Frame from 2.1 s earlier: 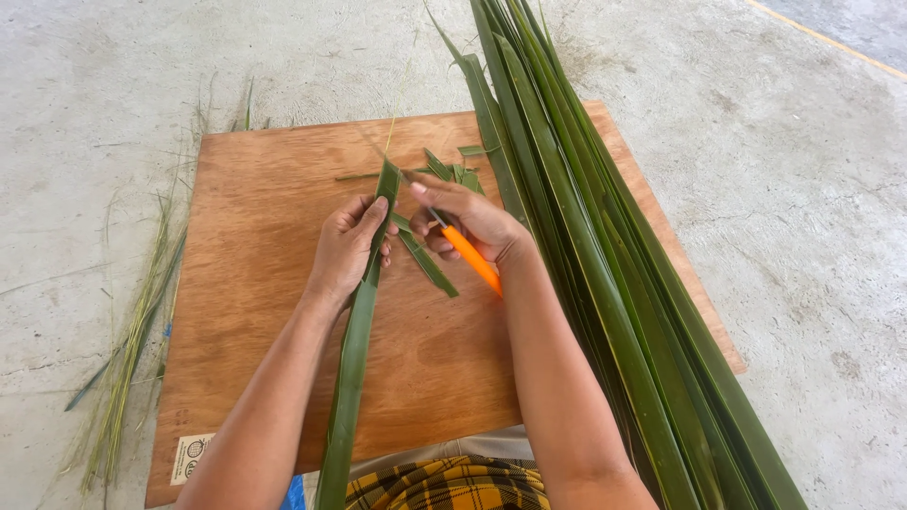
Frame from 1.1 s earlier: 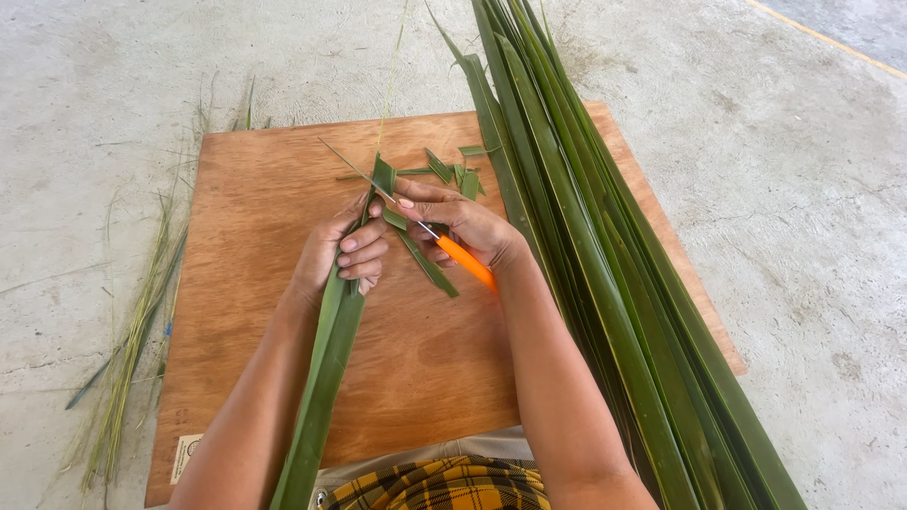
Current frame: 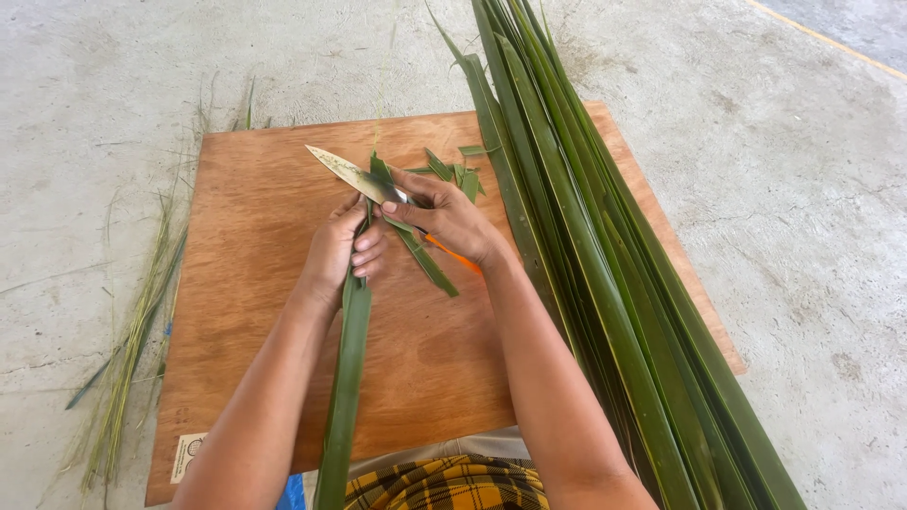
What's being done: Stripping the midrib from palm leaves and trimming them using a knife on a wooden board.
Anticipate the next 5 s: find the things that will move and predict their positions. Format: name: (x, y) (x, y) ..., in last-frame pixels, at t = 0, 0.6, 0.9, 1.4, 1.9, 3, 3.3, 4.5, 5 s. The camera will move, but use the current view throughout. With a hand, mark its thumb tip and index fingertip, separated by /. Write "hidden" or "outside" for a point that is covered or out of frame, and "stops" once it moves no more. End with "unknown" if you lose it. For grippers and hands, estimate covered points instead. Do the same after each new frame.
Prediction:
orange-handled knife: (401, 203) (402, 185) (435, 171) (413, 222) (412, 217) (390, 202) (406, 212) (393, 198) (421, 202)
right hand: (382, 209)/(385, 169) (382, 200)/(386, 152) (418, 170)/(424, 136) (391, 208)/(377, 182) (391, 198)/(378, 172) (378, 206)/(376, 172) (387, 204)/(381, 168) (370, 207)/(377, 167) (397, 190)/(394, 159)

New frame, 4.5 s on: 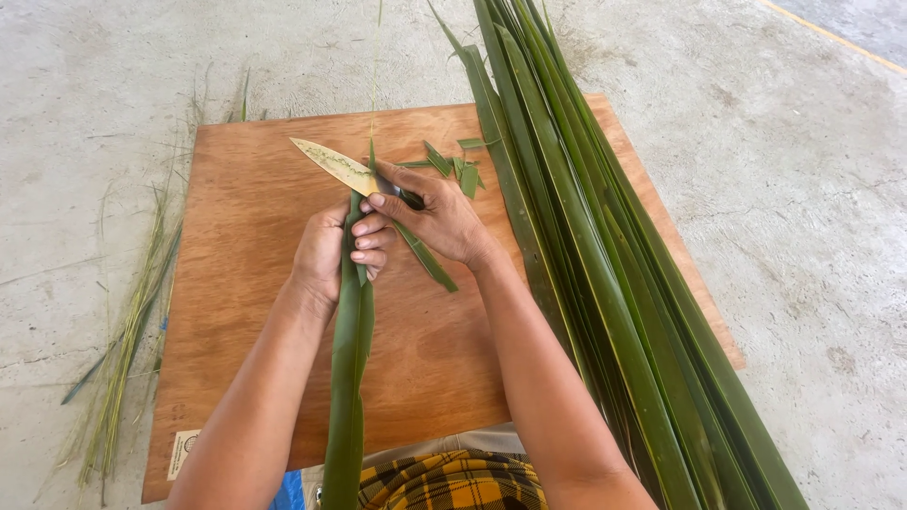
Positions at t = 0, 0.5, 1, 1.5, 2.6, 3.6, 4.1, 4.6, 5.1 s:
orange-handled knife: (395, 193) (423, 197) (406, 217) (403, 199) (407, 208) (429, 168) (436, 201) (427, 207) (423, 217)
long green palm leaf: (351, 323) (351, 326) (347, 325) (353, 323) (330, 324) (341, 334) (358, 329) stops
left hand: (362, 194)/(363, 210) (377, 203)/(374, 212) (375, 206)/(366, 217) (375, 206)/(368, 218) (367, 194)/(378, 210) (388, 199)/(390, 221) (393, 206)/(410, 218) (383, 198)/(399, 211) (377, 186)/(393, 196)
right hand: (372, 202)/(379, 161) (400, 184)/(396, 152) (387, 207)/(369, 175) (382, 212)/(385, 174) (389, 207)/(378, 181) (410, 177)/(419, 140) (419, 175)/(401, 171) (415, 185)/(390, 176) (407, 199)/(385, 173)

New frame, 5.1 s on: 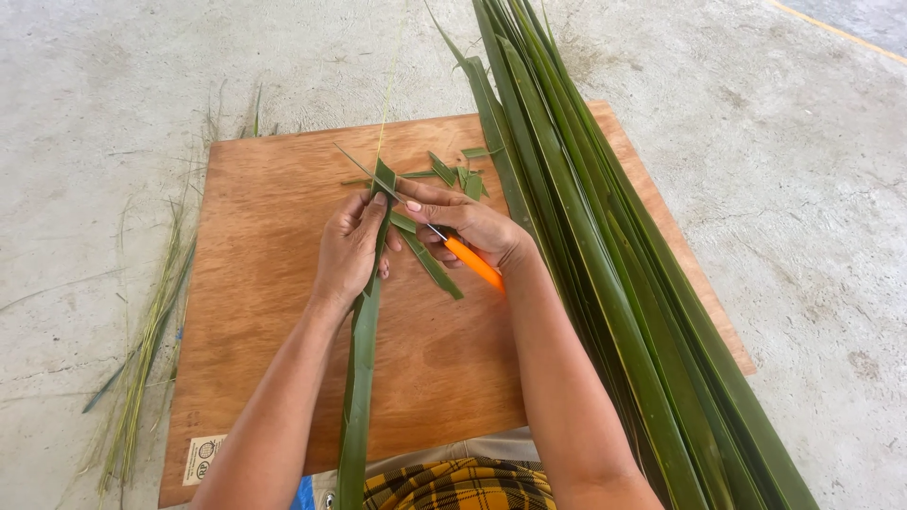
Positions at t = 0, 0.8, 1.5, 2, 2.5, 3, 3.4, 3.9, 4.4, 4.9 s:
orange-handled knife: (427, 224) (420, 227) (418, 218) (410, 203) (413, 205) (439, 182) (418, 224) (417, 205) (427, 212) (443, 202)
left hand: (381, 195)/(397, 204) (375, 200)/(386, 215) (380, 203)/(387, 220) (379, 202)/(384, 217) (382, 205)/(387, 222) (383, 209)/(390, 224) (384, 207)/(396, 224) (384, 204)/(394, 226) (392, 211)/(403, 228) (395, 210)/(410, 217)
right hand: (411, 207)/(389, 182) (402, 216)/(392, 186) (406, 211)/(391, 182) (397, 211)/(400, 177) (399, 213)/(403, 183) (422, 183)/(419, 155) (399, 222)/(396, 183) (396, 205)/(394, 177) (412, 192)/(394, 176) (434, 173)/(421, 186)

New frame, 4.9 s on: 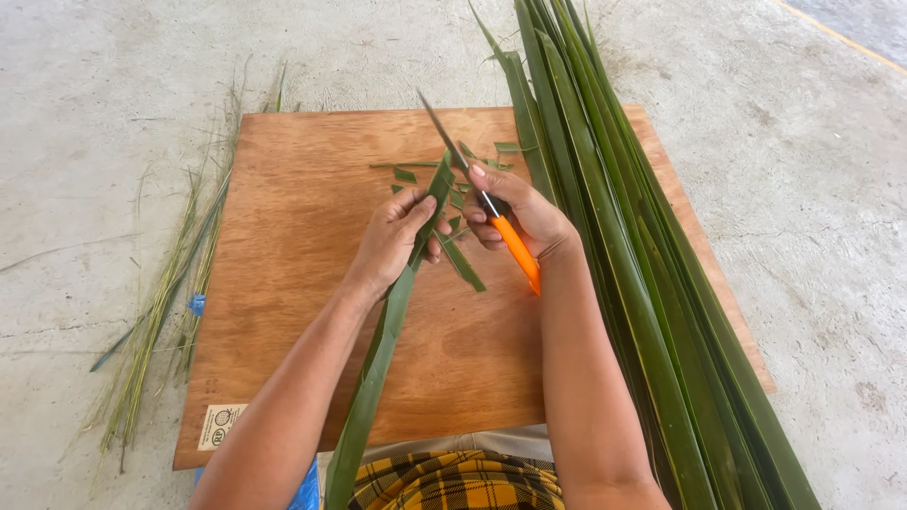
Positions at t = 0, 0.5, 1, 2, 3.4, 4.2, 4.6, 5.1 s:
orange-handled knife: (482, 194) (466, 208) (468, 207) (456, 215) (447, 218) (441, 181) (438, 212) (437, 196)
left hand: (431, 198)/(444, 207) (418, 188)/(432, 205) (421, 192)/(431, 217) (426, 192)/(438, 195) (412, 188)/(428, 199) (412, 201)/(420, 206) (409, 200)/(414, 205) (414, 205)/(415, 206)
right hand: (477, 164)/(461, 176) (455, 188)/(437, 158) (458, 188)/(436, 168) (437, 199)/(422, 187) (434, 204)/(418, 179) (428, 205)/(432, 155) (427, 222)/(432, 160) (426, 204)/(427, 162)

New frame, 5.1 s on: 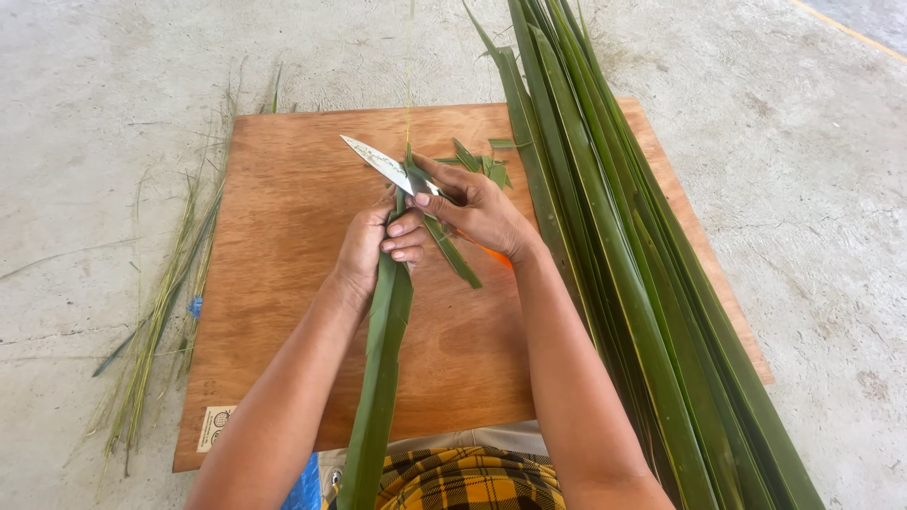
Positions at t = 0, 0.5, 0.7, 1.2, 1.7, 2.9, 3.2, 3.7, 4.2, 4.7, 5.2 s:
orange-handled knife: (428, 191) (432, 178) (424, 197) (431, 194) (455, 160) (440, 174) (492, 166) (469, 190) (462, 198) (450, 208) (448, 208)
long green palm leaf: (385, 326) (386, 327) (386, 326) (381, 324) (381, 334) (374, 336) (368, 334) (391, 335) (384, 324) stops
left hand: (406, 201)/(406, 202) (397, 188)/(406, 201) (397, 191)/(411, 195) (405, 197)/(406, 207) (407, 193)/(413, 207) (408, 199)/(408, 216) (411, 199)/(410, 221) (419, 193)/(437, 213) (412, 190)/(423, 198) (410, 182)/(418, 189) (418, 187)/(423, 194)
right hand: (417, 200)/(417, 157) (419, 195)/(417, 143) (413, 208)/(416, 153) (418, 196)/(413, 154) (438, 174)/(444, 130) (426, 188)/(429, 139) (480, 141)/(478, 104) (459, 155)/(439, 135) (448, 166)/(423, 167) (435, 182)/(415, 161) (435, 186)/(412, 173)

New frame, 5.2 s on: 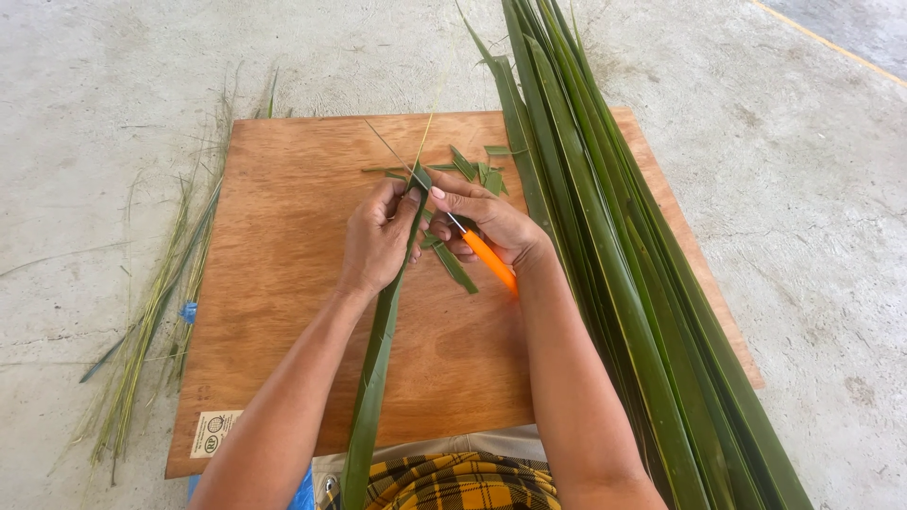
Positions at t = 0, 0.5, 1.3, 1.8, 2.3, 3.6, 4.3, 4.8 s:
orange-handled knife: (448, 213) (442, 217) (442, 216) (443, 211) (436, 216) (478, 194) (450, 212) (444, 217)
left hand: (419, 191)/(423, 198) (413, 192)/(422, 198) (410, 183)/(420, 199) (403, 179)/(413, 197) (395, 183)/(406, 192) (390, 179)/(404, 198) (410, 194)/(424, 210) (402, 188)/(413, 198)
right hand: (436, 191)/(413, 177) (427, 197)/(412, 195) (430, 198)/(405, 188) (427, 181)/(404, 190) (422, 192)/(400, 173) (463, 159)/(446, 143) (434, 189)/(406, 180) (425, 199)/(404, 179)

